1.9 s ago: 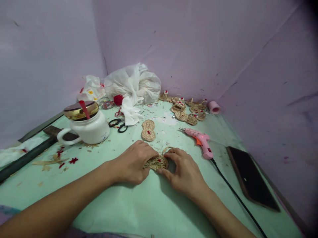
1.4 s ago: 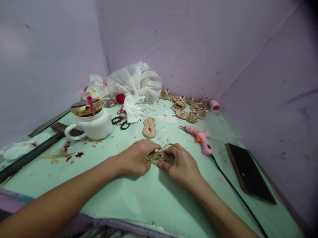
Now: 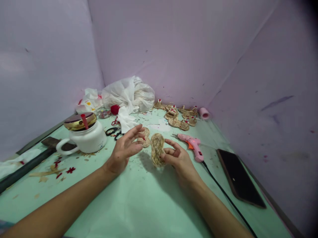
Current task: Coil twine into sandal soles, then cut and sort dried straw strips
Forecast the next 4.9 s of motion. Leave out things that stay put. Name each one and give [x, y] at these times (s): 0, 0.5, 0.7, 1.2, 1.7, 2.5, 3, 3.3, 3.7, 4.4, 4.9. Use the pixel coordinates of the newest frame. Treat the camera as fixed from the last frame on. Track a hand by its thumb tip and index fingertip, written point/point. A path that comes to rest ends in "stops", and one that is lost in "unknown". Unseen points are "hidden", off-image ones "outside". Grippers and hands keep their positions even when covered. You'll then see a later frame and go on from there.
coiled twine sandal sole: [158, 149] [145, 146] [146, 147] [146, 147] [134, 145] [141, 146] [140, 148] [141, 149] stops
pink hot glue gun: [191, 144] [191, 144] [191, 144] [191, 144] [190, 142] [188, 138] [186, 155] [182, 159] [182, 159] [183, 157] [183, 156]
left hand: [145, 149]/[145, 129] [150, 151]/[148, 150] [151, 152]/[148, 152] [150, 152]/[147, 152] [135, 148]/[135, 143] [140, 148]/[140, 146] [142, 148]/[142, 148] [142, 149]/[144, 150] [143, 149]/[143, 151] [144, 149]/[144, 151] [144, 151]/[143, 153]
right hand: [159, 155]/[163, 141] [181, 138]/[170, 141] [179, 142]/[178, 145] [194, 136]/[196, 150] [188, 145]/[195, 149] [183, 151]/[181, 144] [189, 163]/[181, 169] [185, 167]/[180, 169] [184, 168]/[179, 170] [184, 166]/[181, 171] [185, 165]/[183, 172]

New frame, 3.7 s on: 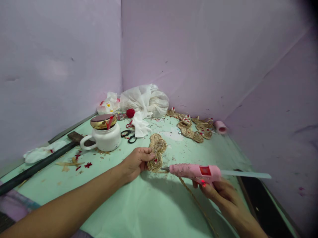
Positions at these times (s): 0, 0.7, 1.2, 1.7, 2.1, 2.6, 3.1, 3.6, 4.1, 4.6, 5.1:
pink hot glue gun: [198, 173] [199, 171] [200, 169] [200, 168] [200, 167] [203, 166] [204, 165] [206, 165] [204, 165] [206, 164] [208, 163]
right hand: [200, 183]/[193, 184] [201, 181]/[195, 185] [202, 180]/[197, 188] [201, 179]/[197, 186] [200, 177]/[193, 182] [202, 177]/[196, 183] [203, 176]/[195, 178] [204, 176]/[197, 178] [203, 176]/[197, 181] [204, 176]/[198, 179] [205, 174]/[200, 179]

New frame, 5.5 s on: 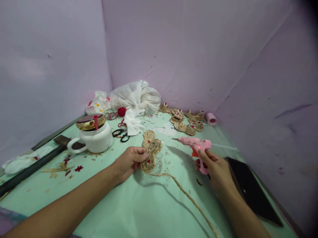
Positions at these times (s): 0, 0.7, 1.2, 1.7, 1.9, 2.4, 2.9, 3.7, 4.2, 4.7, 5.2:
coiled twine sandal sole: [151, 155] [151, 156] [153, 163] [154, 168] [154, 169] [154, 169] [155, 169] [155, 169] [159, 165] stops
left hand: [153, 157]/[150, 160] [153, 157]/[153, 155] [155, 164]/[156, 165] [151, 167]/[152, 165] [152, 170]/[153, 166] [152, 170]/[153, 167] [153, 170]/[152, 171] [154, 167]/[151, 173] [155, 169]/[154, 163] [153, 170]/[154, 166] [153, 170]/[154, 167]
right hand: [196, 150]/[194, 156] [164, 172]/[160, 190] [165, 171]/[166, 170] [162, 174]/[164, 175] [165, 176]/[162, 176] [168, 177]/[165, 178] [164, 171]/[165, 174] [163, 170]/[164, 174] [165, 171]/[162, 171] [170, 172]/[169, 173] [168, 166]/[169, 167]

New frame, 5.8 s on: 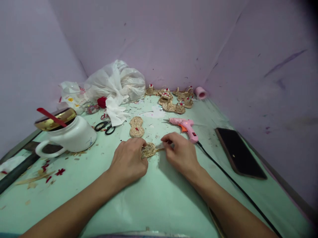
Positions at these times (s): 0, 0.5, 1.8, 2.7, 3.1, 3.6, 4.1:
coiled twine sandal sole: [148, 151] [141, 156] [143, 151] [145, 151] [139, 142] [134, 138] [133, 140]
pink hot glue gun: [185, 126] [185, 126] [185, 126] [185, 126] [184, 125] [182, 117] [188, 129]
left hand: [142, 157]/[145, 148] [135, 149]/[140, 150] [137, 157]/[137, 159] [143, 156]/[139, 155] [136, 148]/[136, 138] [132, 143]/[131, 133] [129, 147]/[131, 134]
right hand: [165, 143]/[162, 141] [147, 157]/[145, 158] [150, 157]/[142, 157] [185, 123]/[188, 121] [185, 130]/[189, 135] [181, 130]/[180, 128] [188, 144]/[181, 142]

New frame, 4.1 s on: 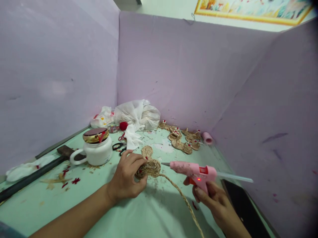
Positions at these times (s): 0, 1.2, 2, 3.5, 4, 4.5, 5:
coiled twine sandal sole: [149, 169] [148, 170] [150, 171] [153, 174] [155, 178] [156, 180] [150, 176]
pink hot glue gun: [196, 173] [196, 175] [201, 172] [196, 175] [194, 175] [192, 168] [189, 166]
left hand: [144, 174]/[148, 163] [145, 175]/[149, 164] [145, 175]/[149, 164] [147, 178]/[153, 168] [147, 179]/[155, 171] [148, 182]/[156, 172] [146, 180]/[151, 169]
right hand: [195, 188]/[188, 184] [194, 190]/[193, 194] [201, 183]/[192, 186] [201, 182]/[195, 193] [200, 182]/[194, 194] [196, 175]/[193, 183] [190, 168]/[189, 175]

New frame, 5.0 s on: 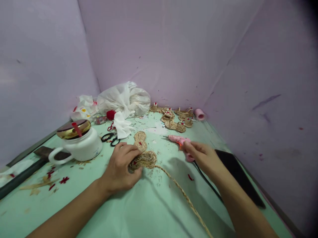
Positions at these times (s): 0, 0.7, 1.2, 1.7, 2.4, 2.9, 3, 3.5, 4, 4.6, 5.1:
coiled twine sandal sole: [144, 161] [146, 169] [147, 177] [148, 181] [150, 183] [151, 182] [150, 182] [149, 185] [149, 184] [144, 182] [144, 182]
left hand: [139, 165]/[143, 154] [139, 171]/[147, 164] [139, 178]/[149, 173] [142, 178]/[153, 168] [150, 178]/[145, 177] [148, 180]/[147, 176] [147, 183]/[148, 177] [144, 181]/[150, 182] [144, 181]/[149, 184] [125, 152]/[130, 151] [137, 169]/[140, 168]
right hand: [183, 145]/[182, 153] [166, 168]/[166, 169] [163, 172]/[160, 172] [161, 181]/[161, 181] [162, 174]/[160, 173] [157, 173]/[156, 171] [157, 174]/[156, 171] [157, 177]/[156, 177] [158, 173]/[154, 172] [159, 173]/[150, 171] [140, 170]/[144, 176]

